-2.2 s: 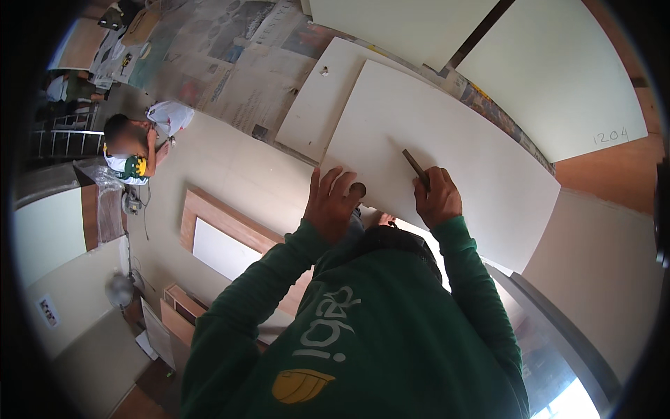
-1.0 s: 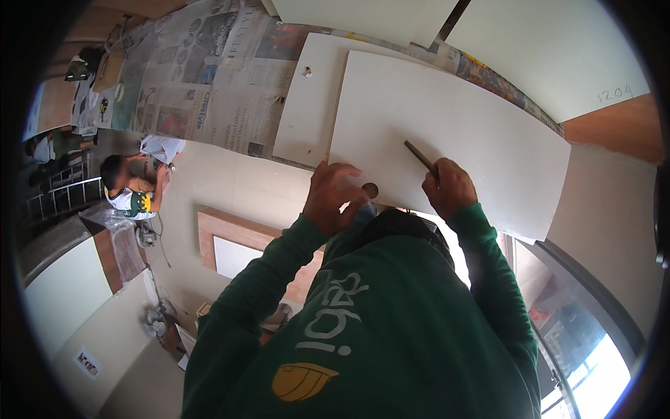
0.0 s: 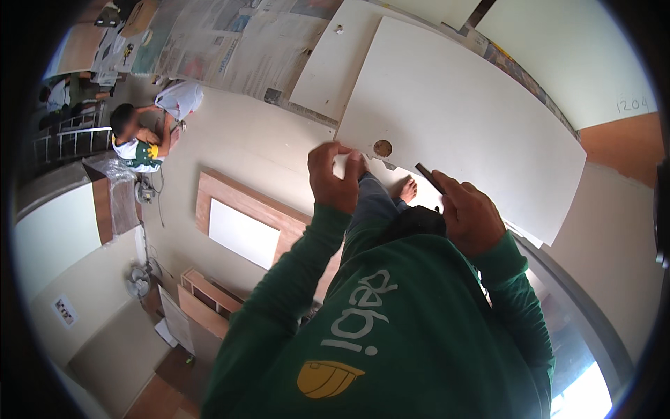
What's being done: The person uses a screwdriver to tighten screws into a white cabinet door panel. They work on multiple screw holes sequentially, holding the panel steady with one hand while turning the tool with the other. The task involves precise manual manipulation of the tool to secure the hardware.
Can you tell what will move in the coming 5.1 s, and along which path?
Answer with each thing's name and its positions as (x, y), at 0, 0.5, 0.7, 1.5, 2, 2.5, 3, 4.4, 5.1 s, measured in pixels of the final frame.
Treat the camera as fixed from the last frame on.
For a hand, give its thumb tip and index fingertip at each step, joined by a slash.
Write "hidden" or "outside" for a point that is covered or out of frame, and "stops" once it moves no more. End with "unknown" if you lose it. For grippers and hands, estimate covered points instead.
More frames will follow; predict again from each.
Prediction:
metal file with yellow and black handle: (434, 181) (410, 167) (414, 162) (413, 172) (420, 168) (413, 171) (417, 163) (414, 141) (417, 135)
left hand: (358, 155)/(351, 150) (408, 176)/(403, 171) (410, 174)/(405, 168) (405, 171)/(408, 171) (416, 183)/(417, 180) (413, 176)/(420, 181) (417, 173)/(418, 178) (419, 145)/(419, 153) (425, 142)/(418, 150)
right hand: (447, 197)/(439, 175) (421, 174)/(434, 183) (418, 167)/(431, 180) (412, 176)/(432, 185) (431, 179)/(439, 176) (421, 179)/(425, 182) (434, 175)/(435, 167) (425, 140)/(436, 142) (432, 136)/(435, 132)

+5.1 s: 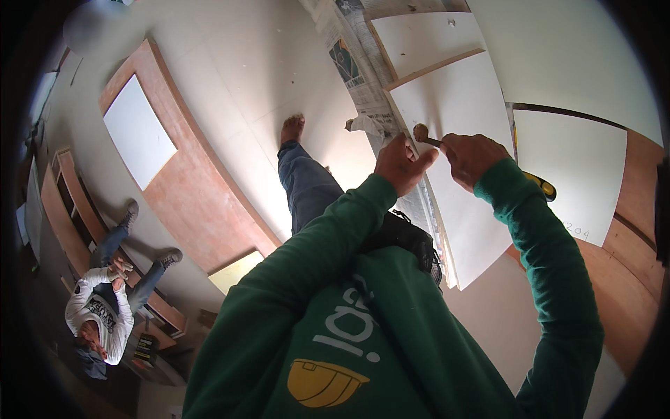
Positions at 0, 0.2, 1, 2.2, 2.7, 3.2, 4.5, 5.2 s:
metal file with yellow and black handle: (438, 144) (436, 142) (472, 156) (426, 201) (393, 154) (392, 164) (392, 152) (394, 154)
left hand: (437, 152)/(414, 153) (436, 149)/(415, 148) (408, 145)/(386, 142) (414, 83)/(414, 68) (385, 128)/(419, 121) (392, 135)/(399, 136) (390, 142)/(400, 141) (390, 141)/(401, 143)
right hand: (453, 154)/(453, 152) (447, 148)/(452, 152) (480, 165)/(481, 163) (427, 208)/(409, 205) (383, 159)/(393, 156) (384, 165)/(391, 167) (384, 155)/(383, 160) (388, 165)/(387, 168)

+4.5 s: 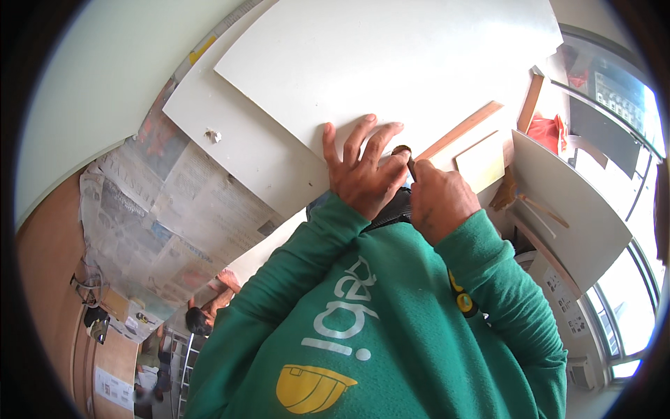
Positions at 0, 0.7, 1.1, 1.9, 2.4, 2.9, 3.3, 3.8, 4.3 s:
metal file with yellow and black handle: (412, 169) (414, 166) (414, 166) (417, 171) (445, 184) (476, 196) (465, 208) (472, 224) hidden
left hand: (400, 163)/(401, 159) (399, 165)/(402, 158) (400, 163)/(402, 157) (399, 163)/(402, 157) (398, 165)/(401, 160) (395, 169)/(396, 158) (388, 150)/(389, 148) (385, 144)/(377, 139) (339, 129)/(352, 125)
right hand: (419, 193)/(421, 183) (429, 194)/(428, 176) (424, 195)/(426, 180) (421, 188)/(424, 182) (448, 198)/(450, 189) (472, 213)/(477, 195) (462, 223)/(470, 202) (462, 228)/(474, 207) (456, 230)/(470, 212)

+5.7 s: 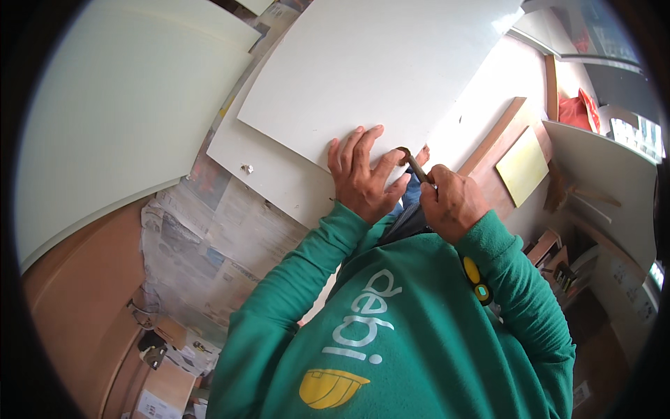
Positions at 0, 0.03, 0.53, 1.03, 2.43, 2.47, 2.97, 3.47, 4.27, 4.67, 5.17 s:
metal file with yellow and black handle: (420, 173) (419, 172) (418, 172) (414, 175) (418, 167) (419, 171) (407, 179) (402, 174) (407, 170) (493, 179) (479, 178)
left hand: (404, 174)/(396, 157) (405, 173)/(397, 157) (406, 172)/(402, 161) (406, 172)/(402, 162) (404, 170)/(390, 157) (403, 171)/(390, 157) (397, 175)/(390, 170) (404, 173)/(389, 165) (408, 168)/(392, 158) (406, 171)/(400, 166) (398, 159)/(378, 129)
right hand: (430, 188)/(433, 180) (429, 185)/(433, 181) (421, 181)/(433, 196) (414, 193)/(422, 198) (418, 189)/(422, 204) (420, 190)/(424, 206) (407, 195)/(416, 204) (411, 194)/(420, 202) (419, 192)/(428, 191) (496, 193)/(504, 206) (485, 198)/(486, 200)

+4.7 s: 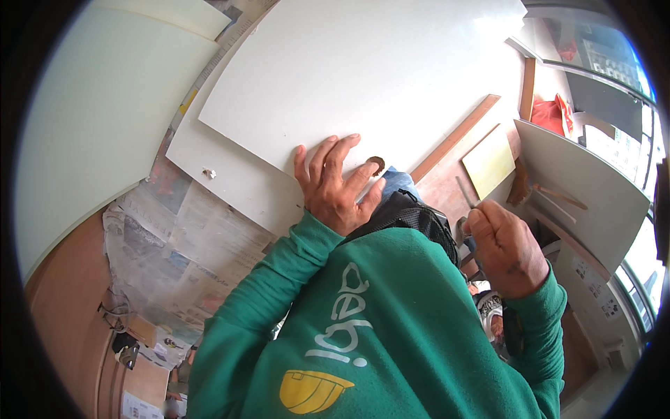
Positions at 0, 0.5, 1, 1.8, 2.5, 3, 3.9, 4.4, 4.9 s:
metal file with yellow and black handle: (469, 201) (453, 193) (386, 179) (388, 182) (393, 178) (492, 173) (508, 139) (398, 168) (394, 172)
left hand: (378, 178)/(372, 173) (371, 169)/(354, 136) (382, 169)/(359, 138) (376, 173)/(373, 146) (385, 171)/(375, 149) (383, 171)/(379, 168) (383, 185)/(381, 174) (383, 166)/(386, 160) (392, 168)/(394, 162)
right hand: (472, 217)/(477, 228) (457, 214)/(458, 214) (399, 198)/(396, 179) (399, 196)/(408, 197) (406, 193)/(412, 189) (499, 183)/(496, 174) (514, 154)/(509, 147) (412, 184)/(422, 177) (415, 190)/(424, 184)

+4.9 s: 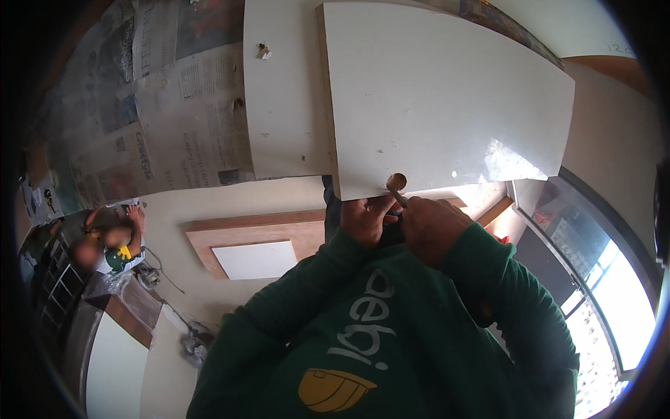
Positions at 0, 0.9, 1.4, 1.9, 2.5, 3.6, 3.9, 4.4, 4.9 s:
metal file with yellow and black handle: (401, 199) (403, 199) (403, 195) (406, 196) (433, 198) (490, 231) (443, 274) (447, 246) (437, 257)
left hand: (393, 195)/(393, 191) (395, 192)/(396, 186) (396, 193)/(395, 193) (392, 193)/(394, 192) (406, 201)/(405, 198) (385, 183)/(392, 172) (348, 169)/(357, 160) (403, 155)/(396, 149) (487, 160)/(514, 161)
right hand: (410, 225)/(415, 226) (418, 227)/(414, 219) (413, 221)/(421, 216) (414, 218)/(426, 216) (441, 223)/(448, 211) (481, 233)/(484, 231) (440, 271)/(435, 276) (443, 247)/(437, 250) (437, 254)/(427, 257)

